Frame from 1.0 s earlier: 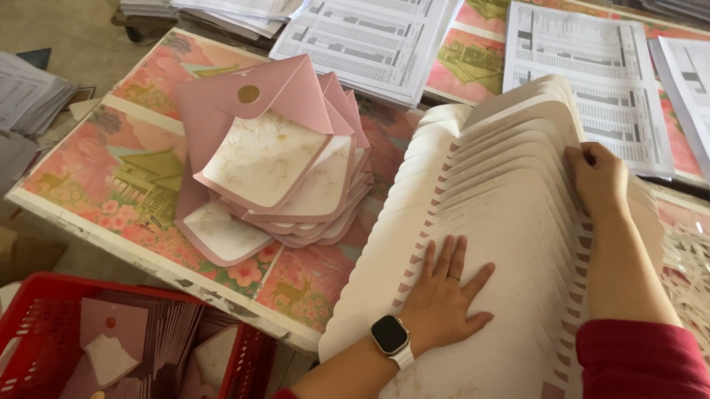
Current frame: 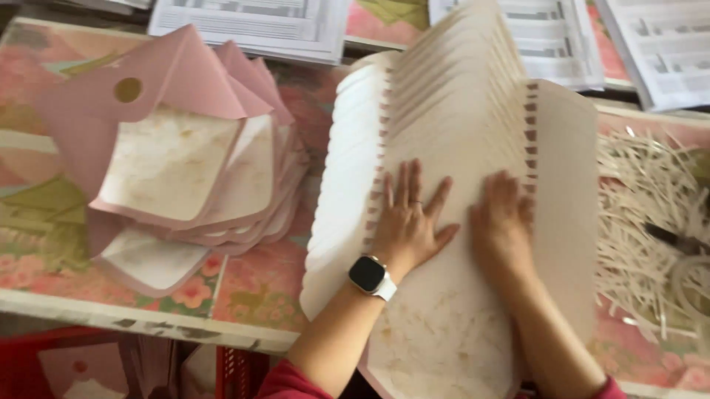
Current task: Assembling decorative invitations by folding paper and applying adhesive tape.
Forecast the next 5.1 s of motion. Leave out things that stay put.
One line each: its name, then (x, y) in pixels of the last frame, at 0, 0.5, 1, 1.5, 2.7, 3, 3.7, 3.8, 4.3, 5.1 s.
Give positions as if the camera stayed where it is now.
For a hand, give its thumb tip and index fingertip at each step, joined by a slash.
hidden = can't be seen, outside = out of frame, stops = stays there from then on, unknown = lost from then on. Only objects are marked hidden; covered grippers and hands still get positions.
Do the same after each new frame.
small black-handled cutter: (672, 237) (672, 237) (664, 234) (669, 210) hidden hidden hidden hidden (465, 150) (472, 123)
bunch of white tape backing strips: hidden hidden hidden hidden (421, 157) (416, 158) (549, 46) (513, 62) (394, 114) (406, 74)
left hand: (458, 231)/(451, 180) (475, 279)/(467, 231) (479, 282)/(476, 236) (477, 292)/(476, 249) (468, 299)/(475, 275) (471, 304)/(473, 258) (472, 266)/(457, 227) (460, 249)/(452, 216) (451, 245)/(450, 210) (450, 247)/(446, 205)
right hand: (477, 209)/(492, 178) (468, 210)/(484, 181) (692, 244)/(681, 240) (671, 215)/(670, 205) (434, 173)/(416, 143) (454, 177)/(443, 153) (555, 69)/(562, 31) (486, 111)/(486, 112) (415, 125)/(402, 98) (417, 77)/(414, 59)

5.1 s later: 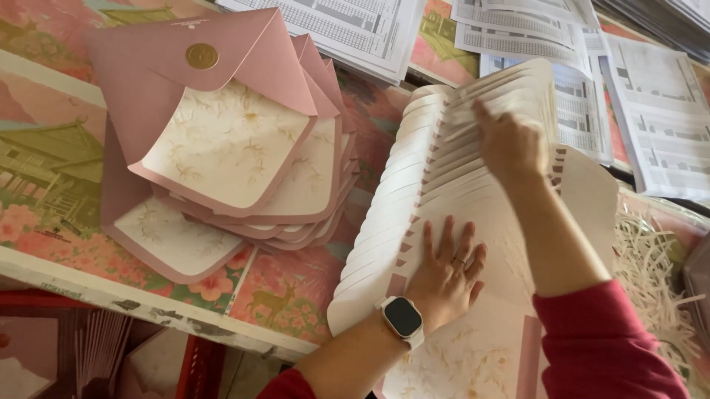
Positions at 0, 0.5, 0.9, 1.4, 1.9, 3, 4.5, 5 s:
small black-handled cutter: (512, 172) (519, 158) (514, 193) (509, 237) (504, 282) hidden hidden hidden
bunch of white tape backing strips: (464, 113) (457, 98) (689, 72) hidden hidden hidden hidden hidden
bunch of white tape backing strips: hidden hidden hidden hidden hidden (517, 186) (540, 104) (606, 91)
left hand: (483, 285)/(484, 244) (483, 283)/(485, 242) (482, 284)/(484, 246) (481, 285)/(487, 249) (483, 288)/(484, 249) (483, 289)/(491, 253) (487, 288)/(501, 251) (485, 289)/(499, 252)
right hand: (476, 118)/(473, 101) (480, 111)/(470, 86) (667, 77)/(659, 103) (652, 345)/(662, 347) (499, 306)/(514, 269) (520, 219)/(528, 195) (554, 136)/(546, 132) (601, 119)/(618, 101)

